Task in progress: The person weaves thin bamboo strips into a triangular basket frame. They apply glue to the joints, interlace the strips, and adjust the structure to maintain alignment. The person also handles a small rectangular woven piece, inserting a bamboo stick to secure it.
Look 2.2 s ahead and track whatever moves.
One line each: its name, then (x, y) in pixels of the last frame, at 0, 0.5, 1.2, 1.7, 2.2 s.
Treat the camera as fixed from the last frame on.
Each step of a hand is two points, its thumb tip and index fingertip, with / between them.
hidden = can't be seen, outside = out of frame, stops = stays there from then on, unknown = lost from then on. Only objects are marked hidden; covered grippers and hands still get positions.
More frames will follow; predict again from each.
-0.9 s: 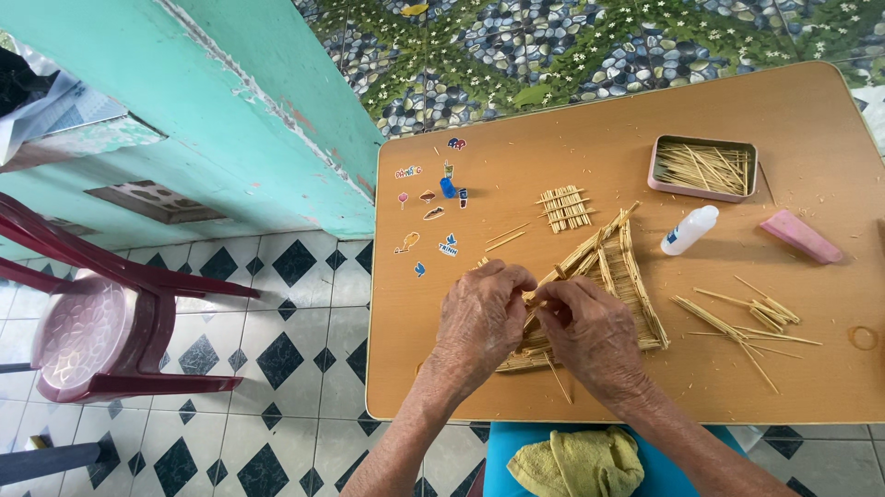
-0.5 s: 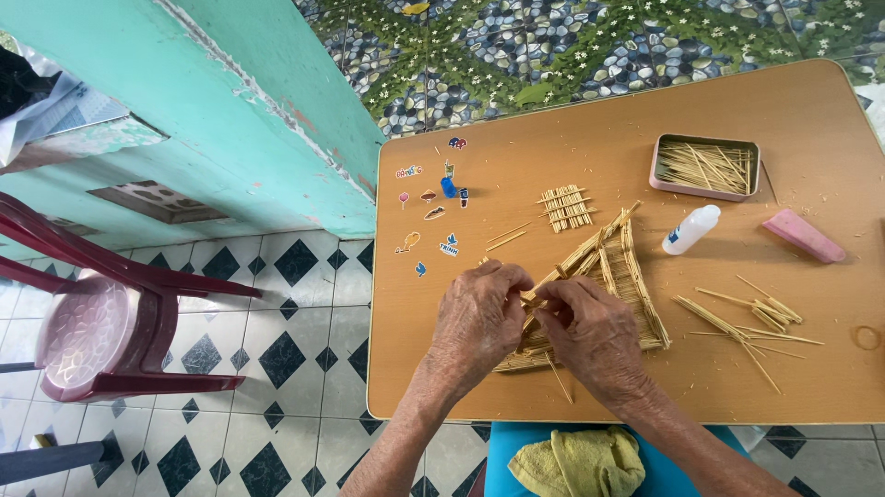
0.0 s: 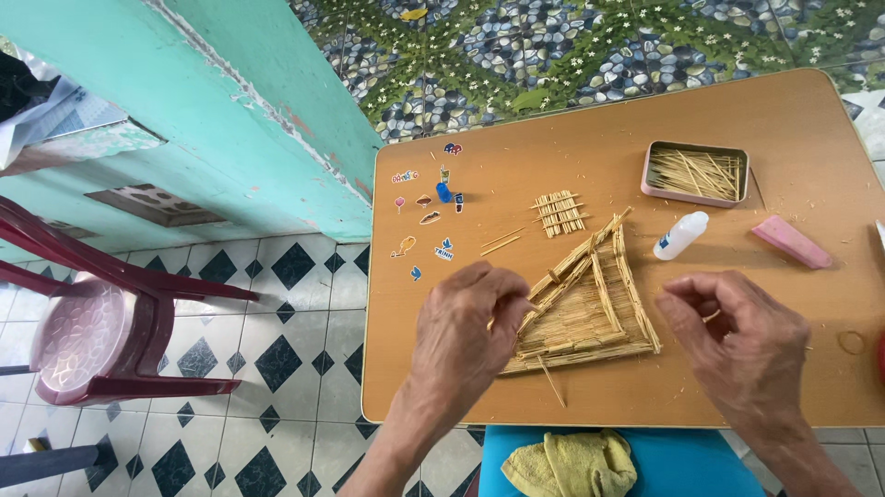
short bamboo stick: (530, 305) (594, 366) (582, 385) (568, 385) (541, 373)
small white glue bottle: (680, 236) (680, 236) (680, 236) (682, 236) (665, 320)
left hand: (524, 299)/(526, 298) (593, 393)/(550, 327) (593, 388)/(581, 386) (572, 387)/(561, 391) (545, 379)/(545, 374)
right hand: (662, 296)/(671, 291) (614, 388)/(609, 366) (699, 287)/(740, 254) (650, 249)/(671, 216) (666, 340)/(646, 279)

